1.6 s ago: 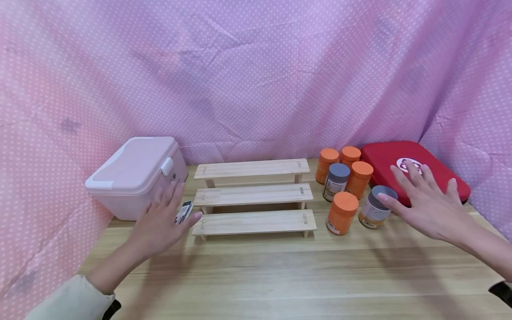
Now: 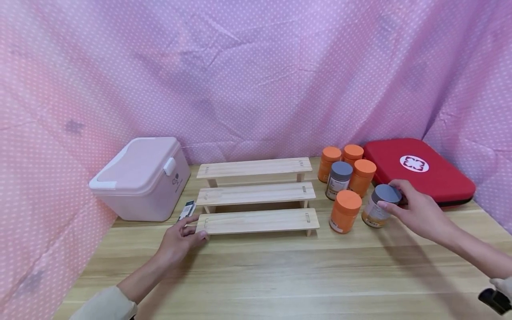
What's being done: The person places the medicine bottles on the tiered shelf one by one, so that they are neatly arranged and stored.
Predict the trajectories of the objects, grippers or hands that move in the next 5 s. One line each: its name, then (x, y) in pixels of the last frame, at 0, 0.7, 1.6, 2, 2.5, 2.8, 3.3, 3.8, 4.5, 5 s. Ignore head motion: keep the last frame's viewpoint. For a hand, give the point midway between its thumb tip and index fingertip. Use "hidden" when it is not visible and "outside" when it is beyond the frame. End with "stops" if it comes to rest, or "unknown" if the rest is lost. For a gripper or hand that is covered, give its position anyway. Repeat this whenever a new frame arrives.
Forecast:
gray-lidded medicine bottle: (380, 206) (380, 206) (387, 153) (324, 133) (258, 134) (234, 146) (233, 152) stops
right hand: (385, 197) (387, 196) (395, 144) (328, 119) (253, 120) (227, 135) (224, 142) (240, 133) (323, 171) (353, 193)

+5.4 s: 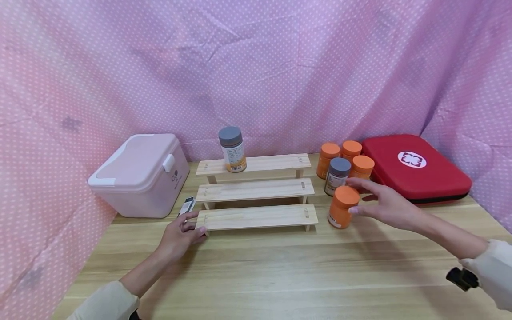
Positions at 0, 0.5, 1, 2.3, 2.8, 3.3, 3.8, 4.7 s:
orange medicine bottle: (342, 207) (343, 206) (344, 206) (308, 147) (277, 143) stops
right hand: (348, 196) (345, 197) (346, 196) (311, 134) (276, 130) (271, 133) (273, 133) (333, 147)

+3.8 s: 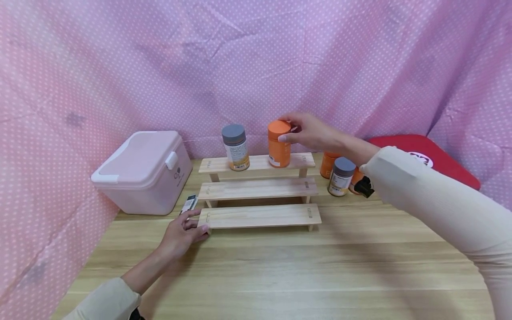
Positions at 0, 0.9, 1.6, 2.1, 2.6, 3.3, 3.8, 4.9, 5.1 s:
orange medicine bottle: (357, 180) (357, 180) (357, 180) (357, 180) (369, 177) (370, 173) (391, 154) (289, 158) (262, 167)
right hand: (277, 131) (339, 146) (375, 155) (369, 163) (367, 164) (372, 161) (396, 142) (289, 145) (259, 156)

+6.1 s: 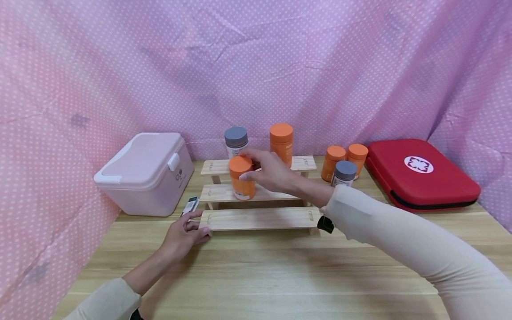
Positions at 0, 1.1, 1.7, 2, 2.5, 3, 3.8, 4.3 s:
gray-lidded medicine bottle: (344, 175) (344, 175) (344, 175) (344, 175) (344, 175) (345, 179) (345, 181) (363, 178)
right hand: (235, 168) (243, 166) (320, 180) (350, 169) (349, 167) (345, 168) (346, 170) (364, 167)

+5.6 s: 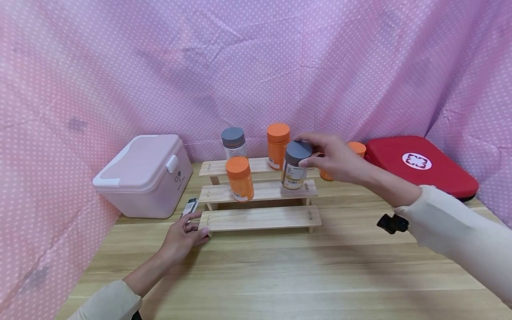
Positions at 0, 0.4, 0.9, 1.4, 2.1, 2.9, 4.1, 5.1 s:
gray-lidded medicine bottle: (296, 165) (284, 175) stops
orange medicine bottle: (357, 150) (357, 150) (357, 150) (357, 150) (357, 150) (357, 150) (353, 159) (348, 181)
right hand: (296, 153) (281, 165) (279, 165) (280, 164) (324, 155) (361, 135) (352, 148) (351, 172)

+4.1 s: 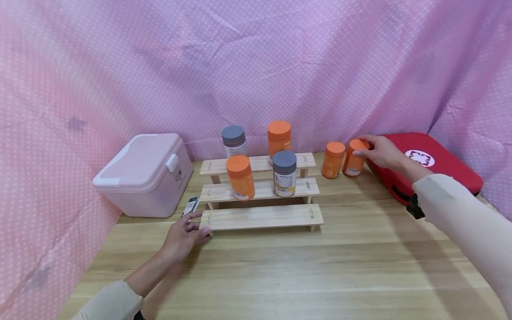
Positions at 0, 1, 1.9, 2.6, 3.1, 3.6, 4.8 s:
orange medicine bottle: (355, 157) (351, 180) (251, 207) (244, 207) stops
right hand: (354, 145) (354, 171) (242, 203) (233, 204) (231, 203) (230, 199) (353, 159)

